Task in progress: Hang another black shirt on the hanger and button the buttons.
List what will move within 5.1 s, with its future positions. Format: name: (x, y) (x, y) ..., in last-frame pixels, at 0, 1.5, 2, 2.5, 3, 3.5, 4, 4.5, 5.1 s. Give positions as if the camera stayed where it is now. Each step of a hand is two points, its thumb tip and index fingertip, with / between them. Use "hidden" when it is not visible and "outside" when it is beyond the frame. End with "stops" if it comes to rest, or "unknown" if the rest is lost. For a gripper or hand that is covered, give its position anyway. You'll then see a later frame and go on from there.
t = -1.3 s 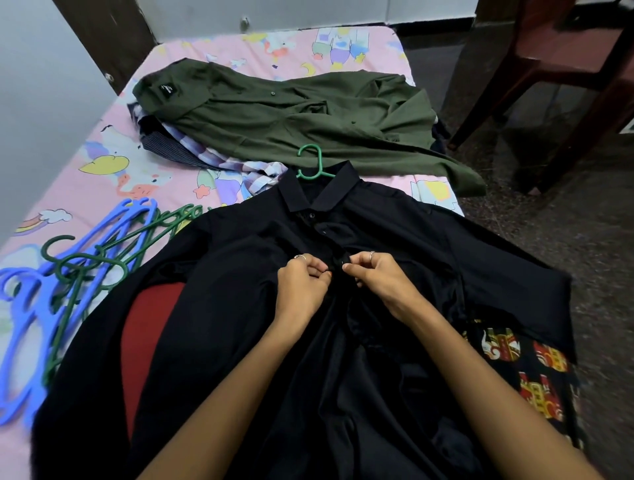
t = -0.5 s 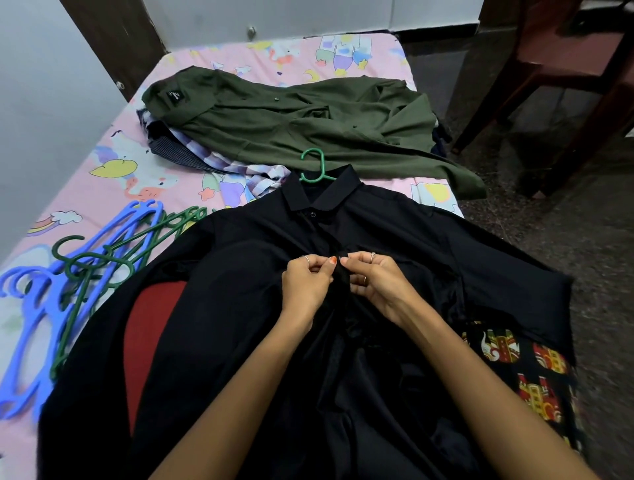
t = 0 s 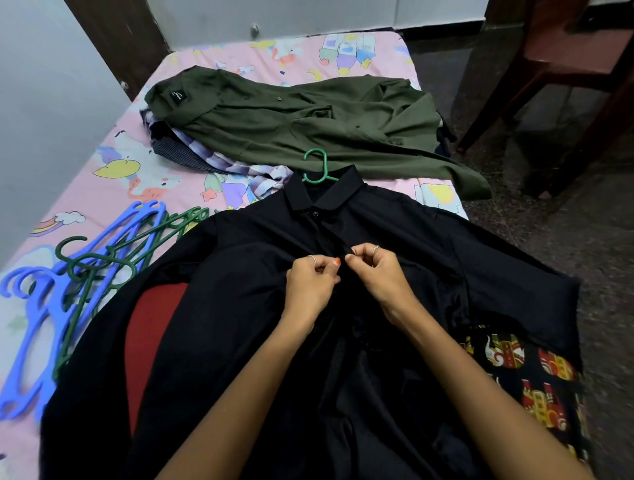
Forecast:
black button-up shirt: (327, 319) (327, 318) (329, 317) (330, 314) (327, 321) (327, 328) (327, 331) (325, 339) (320, 335)
left hand: (335, 258)/(340, 261) (334, 260)/(335, 253) (337, 252)/(337, 253) (340, 252)/(339, 249) (343, 239)/(333, 234) (334, 259)/(330, 254) (309, 292)/(315, 292) (313, 361)/(298, 366) (322, 223)/(315, 240)
right hand: (345, 256)/(346, 259) (342, 260)/(338, 263) (340, 261)/(344, 264) (346, 253)/(354, 253) (332, 295)/(360, 280) (372, 297)/(372, 299) (369, 297)/(367, 300) (388, 365)/(411, 372) (349, 251)/(356, 240)

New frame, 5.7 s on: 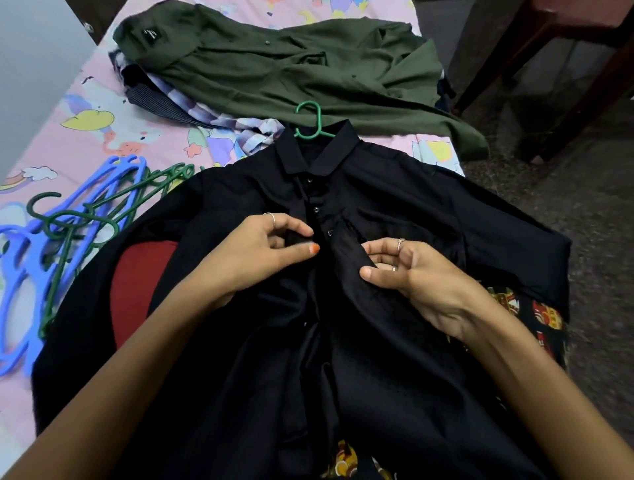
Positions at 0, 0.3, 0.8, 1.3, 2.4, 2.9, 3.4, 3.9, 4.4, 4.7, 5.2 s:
left hand: (318, 250)/(317, 238) (314, 255)/(317, 240) (316, 265)/(329, 261) (335, 268)/(349, 256) (342, 258)/(342, 250) (344, 261)/(347, 253) (339, 259)/(343, 254) (344, 251)/(352, 261) (333, 247)/(339, 261) (331, 233)/(338, 251) (328, 236)/(334, 244)
right hand: (358, 276)/(350, 256) (366, 292)/(344, 265) (366, 277)/(369, 274) (369, 261)/(380, 270) (348, 252)/(338, 255) (352, 265)/(344, 263) (335, 264)/(340, 270) (332, 254)/(346, 266) (331, 254)/(337, 253) (344, 254)/(346, 250) (340, 246)/(342, 250)

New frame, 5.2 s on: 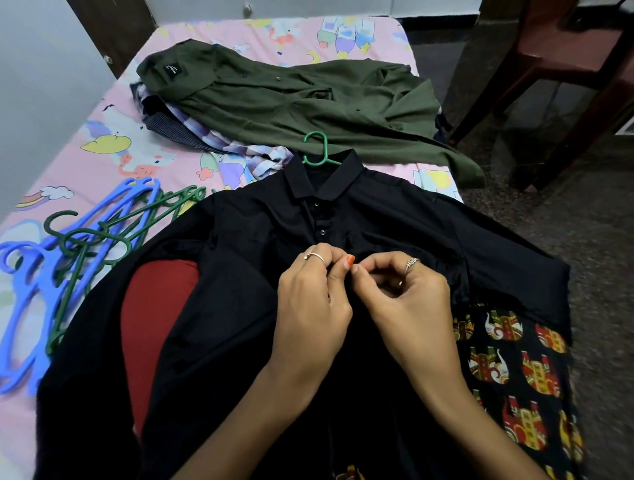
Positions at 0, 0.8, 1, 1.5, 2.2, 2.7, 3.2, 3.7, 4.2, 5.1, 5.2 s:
black button-up shirt: (320, 310) (321, 309) (320, 307) (321, 303) (324, 299) stops
left hand: (340, 256)/(345, 264) (346, 257)/(351, 269) (344, 257)/(349, 267) (356, 252)/(353, 274) (351, 251)/(351, 267) (346, 247)/(353, 258) (365, 248)/(361, 260) (358, 240)/(368, 250) (361, 199)/(357, 215) (304, 268)/(312, 273) (299, 263)/(313, 265)
right hand: (351, 266)/(353, 270) (343, 274)/(350, 268) (345, 271)/(350, 267) (356, 264)/(359, 262) (354, 266)/(358, 263) (358, 262)/(361, 255) (359, 258)/(360, 257) (367, 254)/(368, 251) (362, 235)/(380, 259) (420, 258)/(423, 267) (419, 253)/(420, 264)

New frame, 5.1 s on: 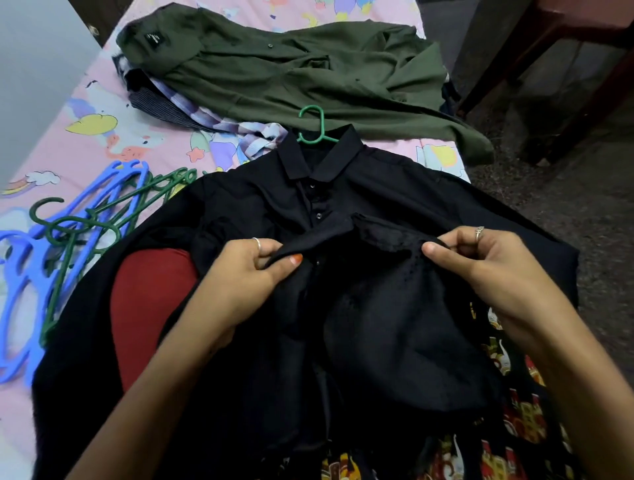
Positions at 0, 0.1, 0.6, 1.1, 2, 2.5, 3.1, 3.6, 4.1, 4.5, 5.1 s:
black button-up shirt: (319, 293) (319, 291) (313, 299) stops
left hand: (295, 258)/(303, 263) (287, 253)/(303, 255) (303, 282)/(308, 263) (285, 294)/(285, 284) (360, 264)/(369, 268) (351, 313)/(345, 275) (343, 273)/(353, 257) (348, 262)/(358, 237) (351, 257)/(354, 233) (349, 258)/(355, 244) (340, 257)/(348, 243)
right hand: (419, 246)/(422, 256) (417, 241)/(419, 253) (365, 266)/(369, 275) (368, 276)/(359, 268) (362, 247)/(380, 248) (377, 257)/(391, 265) (372, 259)/(379, 264) (358, 261)/(359, 253) (357, 259)/(357, 252) (361, 258)/(358, 248) (357, 259)/(341, 252)

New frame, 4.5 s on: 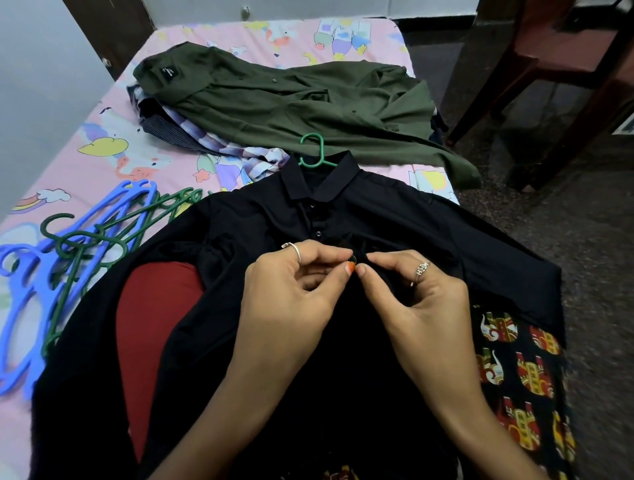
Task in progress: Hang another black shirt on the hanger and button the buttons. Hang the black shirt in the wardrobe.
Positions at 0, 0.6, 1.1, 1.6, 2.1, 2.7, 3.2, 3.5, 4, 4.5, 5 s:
black button-up shirt: (315, 309) (315, 308) (315, 308) (317, 310) (319, 316) (312, 323) (317, 286) (318, 273) (321, 231) outside outside
green plastic hanger: (320, 161) (320, 161) (320, 161) (320, 161) (320, 161) (320, 161) (316, 153) (317, 153) (340, 87) hidden hidden
left hand: (350, 267)/(355, 253) (342, 267)/(349, 253) (356, 252)/(365, 250) (338, 247)/(324, 244) (338, 240)/(334, 222) (347, 320)/(354, 325) (249, 197)/(240, 186) (245, 197)/(236, 194) (251, 159)/(254, 144) outside unknown
right hand: (361, 266)/(358, 258) (357, 268)/(343, 261) (352, 261)/(357, 263) (349, 257)/(350, 256) (344, 239)/(353, 263) (377, 229)/(389, 247) (368, 177)/(375, 167) (363, 183)/(372, 179) (406, 120)/(405, 117) outside unknown

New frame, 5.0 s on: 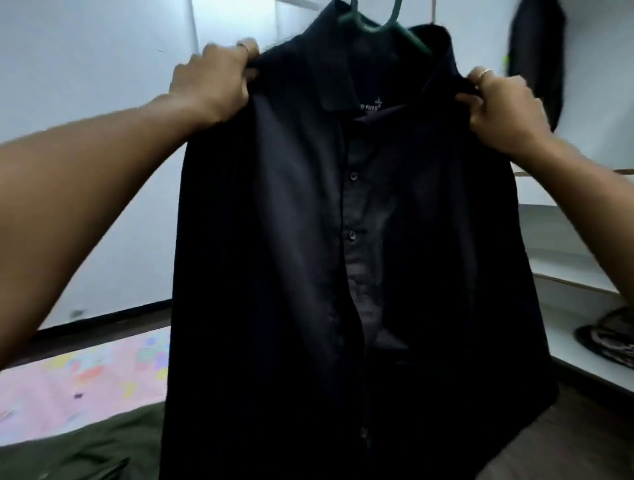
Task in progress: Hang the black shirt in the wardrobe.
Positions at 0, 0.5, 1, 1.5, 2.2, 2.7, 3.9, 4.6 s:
black button-up shirt: (352, 252) (501, 180) (618, 52) (601, 74) (542, 87) (558, 75) (560, 58) (554, 52)
green plastic hanger: (389, 26) (525, 40) outside outside (559, 10) outside outside outside
left hand: (249, 67)/(251, 58) (418, 80)/(419, 76) (487, 6)/(480, 13) (504, 38)/(491, 57) (509, 53)/(500, 47) (527, 17)/(521, 24) outside outside
right hand: (465, 98)/(468, 90) (587, 89)/(583, 85) outside outside (612, 18)/(618, 24) (620, 2)/outside (591, 34)/(598, 21) (602, 26)/(608, 15)

